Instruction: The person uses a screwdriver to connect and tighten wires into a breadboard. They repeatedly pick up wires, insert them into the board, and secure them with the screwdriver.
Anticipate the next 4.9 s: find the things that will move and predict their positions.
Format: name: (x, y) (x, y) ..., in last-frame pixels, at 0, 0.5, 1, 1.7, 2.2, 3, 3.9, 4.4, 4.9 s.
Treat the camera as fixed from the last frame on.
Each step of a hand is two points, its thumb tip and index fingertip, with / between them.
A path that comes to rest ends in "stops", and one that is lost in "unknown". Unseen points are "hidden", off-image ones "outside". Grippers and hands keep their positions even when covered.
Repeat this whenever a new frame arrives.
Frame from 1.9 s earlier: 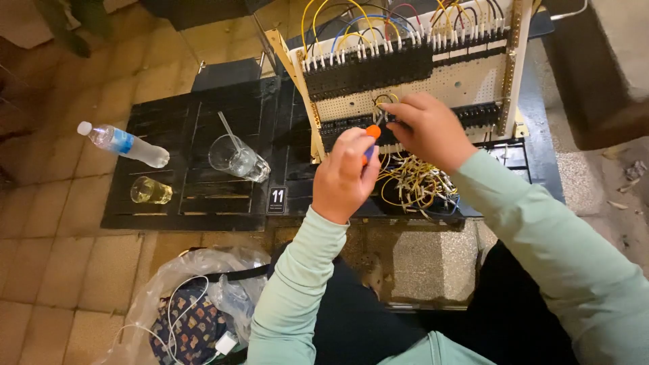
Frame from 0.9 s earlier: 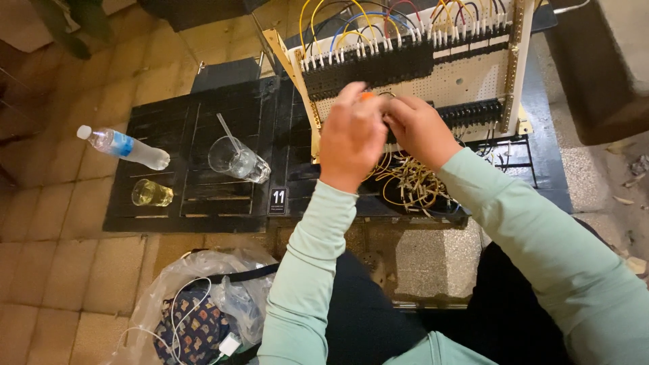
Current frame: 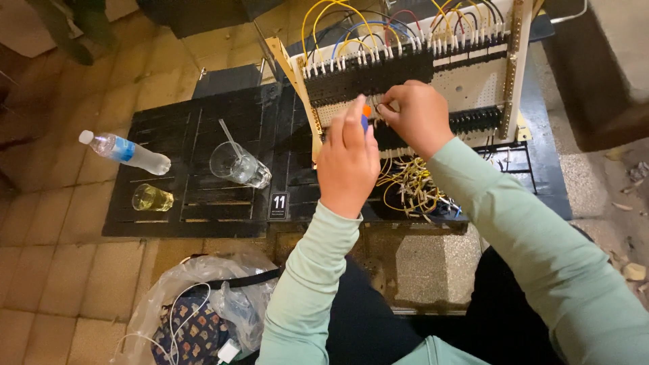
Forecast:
orange and blue screwdriver: (365, 113) (357, 108) (374, 112) (387, 121) (341, 141) (374, 139) (379, 147) (357, 163) (367, 154)
short black wire: hidden hidden hidden hidden (401, 95) (391, 115) (428, 108) (443, 151) hidden
left hand: (367, 122)/(362, 97) (374, 110)/(354, 98) (398, 98)/(371, 102) (390, 115)/(389, 87) (332, 141)/(326, 139) (378, 156)/(381, 143) (389, 168)/(389, 158) (360, 172)/(358, 165) (370, 170)/(372, 163)
right hand: (383, 102)/(387, 101) (389, 113)/(391, 116) (388, 105)/(386, 101) (382, 111)/(383, 110) (423, 71)/(424, 72) (373, 109)/(376, 109) (398, 109)/(394, 100) (445, 157)/(436, 148) (369, 122)/(368, 114)

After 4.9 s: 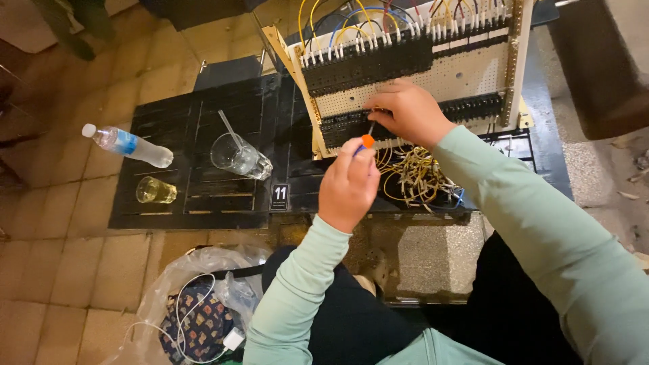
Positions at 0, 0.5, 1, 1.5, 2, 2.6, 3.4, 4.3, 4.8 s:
orange and blue screwdriver: (366, 143) (376, 144) (369, 139) (383, 140) (381, 142) (389, 139) (379, 133) (355, 100) (370, 96)
short yellow wire: (384, 100) (380, 99) (391, 89) (387, 96) (389, 96) (389, 95) (410, 92) hidden hidden
left hand: (370, 159)/(371, 153) (398, 163)/(387, 134) (373, 157)/(366, 146) (388, 166)/(389, 154) (386, 163)/(388, 158) (396, 159)/(402, 146) (387, 147)/(375, 133) (357, 112)/(351, 106) (381, 92)/(367, 87)
right hand: (369, 111)/(368, 103) (373, 104)/(372, 100) (393, 92)/(393, 71) (392, 108)/(377, 75) (390, 106)/(381, 82) (389, 106)/(381, 85) (417, 111)/(408, 102) (381, 93)/(390, 99) (373, 92)/(382, 92)

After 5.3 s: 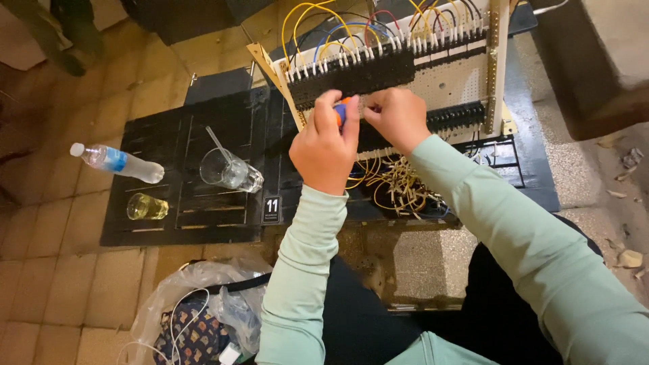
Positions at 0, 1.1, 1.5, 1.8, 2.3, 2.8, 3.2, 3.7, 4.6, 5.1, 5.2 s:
orange and blue screwdriver: (344, 105) (365, 150) (354, 147) (370, 142) (298, 148) (273, 148) (272, 182) (293, 146) (287, 124) (298, 161) (304, 157)
white wiring board with black terminals: (393, 87) (393, 87) (393, 87) (393, 87) (393, 87) (393, 87) (393, 87) (393, 91) (385, 76) stops
short yellow wire: (361, 103) (364, 122) (366, 120) (367, 112) (405, 132) (417, 155) hidden hidden hidden hidden hidden
left hand: (358, 101)/(338, 96) (374, 171)/(374, 159) (363, 143)/(355, 140) (387, 154)/(385, 140) (281, 157)/(281, 158) (247, 153)/(252, 152) (237, 159)/(253, 160) (304, 139)/(291, 128) (296, 115)/(284, 107) (295, 140)/(276, 128) (302, 138)/(290, 133)
right hand: (364, 106)/(369, 109) (368, 115)/(363, 104) (373, 113)/(366, 105) (370, 111)/(365, 100) (411, 119)/(400, 111) (428, 163)/(422, 159) (453, 139)/(447, 128) (495, 99)/(489, 95) (480, 94)/(471, 86) (399, 144)/(394, 132) (377, 206)/(366, 180)

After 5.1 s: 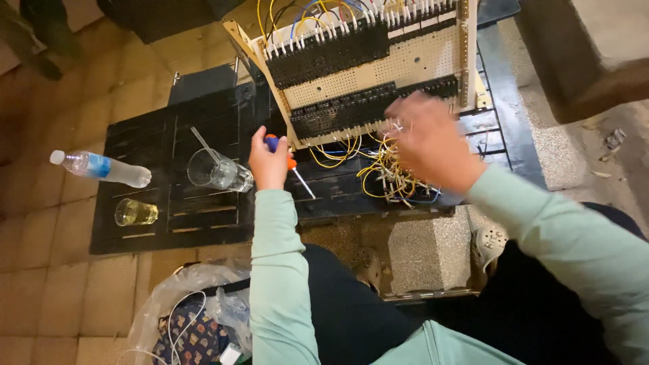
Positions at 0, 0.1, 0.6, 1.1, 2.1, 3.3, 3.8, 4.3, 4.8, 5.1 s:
orange and blue screwdriver: (288, 160) (295, 156) (275, 143) (274, 137) (338, 173) (329, 173) stops
clear glass with straw: (220, 171) (220, 171) (220, 171) (220, 171) (220, 171) (220, 171) (220, 171) (222, 172) (190, 200) (184, 203)
tangled bundle of wires: (400, 174) (400, 174) (400, 174) (400, 174) (400, 174) (421, 166) (413, 164) stops
left hand: (284, 139)/(264, 128) (291, 137)/(279, 133) (259, 131)/(247, 134) (264, 140)/(247, 148) (349, 179)/(359, 161) (426, 199)/(400, 136) (415, 182)/(388, 122) (227, 158)/(167, 147) (192, 185)/(132, 184) (265, 161)/(205, 152)
right hand: (389, 138)/(384, 127) (370, 201)/(358, 177) (365, 155)/(362, 145) (305, 186)/(306, 158) (444, 185)/(453, 145) (431, 198)/(444, 130) (440, 182)/(445, 130) (453, 154)/(460, 117) (447, 183)/(470, 128) (430, 208)/(449, 130)

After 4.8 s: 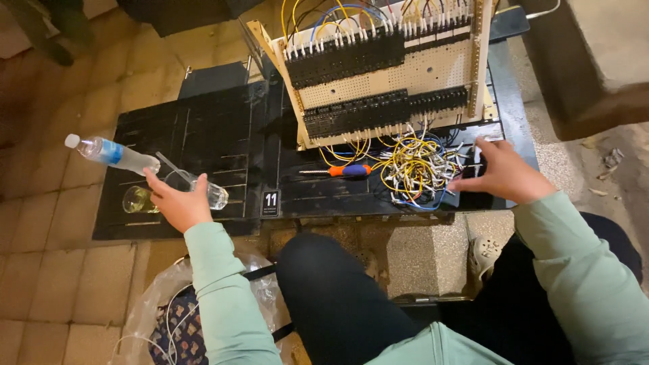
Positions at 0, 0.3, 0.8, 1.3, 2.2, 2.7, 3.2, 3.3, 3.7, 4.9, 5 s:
tangled bundle of wires: (419, 168) (419, 168) (425, 165) (451, 164) (247, 137) (248, 148) (254, 151) stops
small bunch of yellow wires: hidden hidden hidden hidden (435, 188) (435, 188) (435, 188) (435, 188) (428, 192) (394, 161) (383, 163)
left hand: (201, 175)/(144, 170) (277, 155)/(221, 143) (433, 192)/(419, 144) (446, 191)/(457, 149) (261, 151)/(240, 127) (266, 163)/(235, 134) (413, 176)/(409, 167) (433, 180)/(418, 168) (430, 182)/(426, 181) (388, 172)/(395, 149) (369, 164)/(382, 155)
right hand: (450, 188)/(475, 137) (432, 211)/(454, 137) (424, 152)/(437, 143) (471, 146)/(466, 143) (247, 122)/(251, 124) (246, 130)/(262, 122) (442, 153)/(439, 142) (454, 154)/(455, 147) (479, 118)/(479, 109) (395, 169)/(399, 166) (392, 168)/(390, 164)

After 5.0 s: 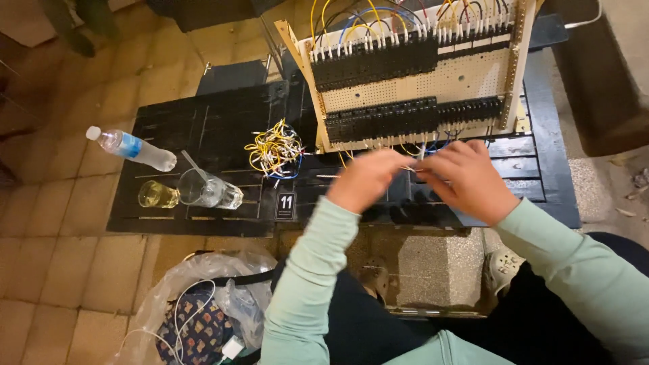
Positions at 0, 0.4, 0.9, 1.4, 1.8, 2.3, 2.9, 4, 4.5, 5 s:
orange and blue screwdriver: (340, 176) (340, 176) (359, 174) (305, 115) (312, 121) (327, 135) (298, 131) (308, 133) (298, 131) (299, 134)
white wiring board with black terminals: (414, 85) (414, 85) (414, 85) (408, 86) (415, 94) (428, 121) (428, 127) stops
small bunch of yellow wires: (411, 168) (271, 133) hidden hidden hidden hidden hidden hidden hidden hidden
long yellow wire: outside outside outside outside outside outside (402, 9) (404, 7) (409, 9) outside
left hand: (398, 170)/(411, 161) (270, 140)/(271, 129) (357, 177)/(367, 168) (311, 119)/(315, 115) (322, 129)/(323, 126) (337, 145)/(336, 141) (303, 133)/(264, 139) (321, 134)/(308, 142) (300, 145)/(279, 121) (300, 143)/(291, 142)
right hand: (422, 175)/(421, 170) (511, 111)/(506, 107) (537, 83)/(532, 81) (503, 78)/(518, 58) (523, 89)/(529, 72) (528, 121)/(535, 101) (336, 84)/(325, 83) (330, 90)/(331, 95) (331, 88)/(335, 91) (335, 50)/(325, 58)

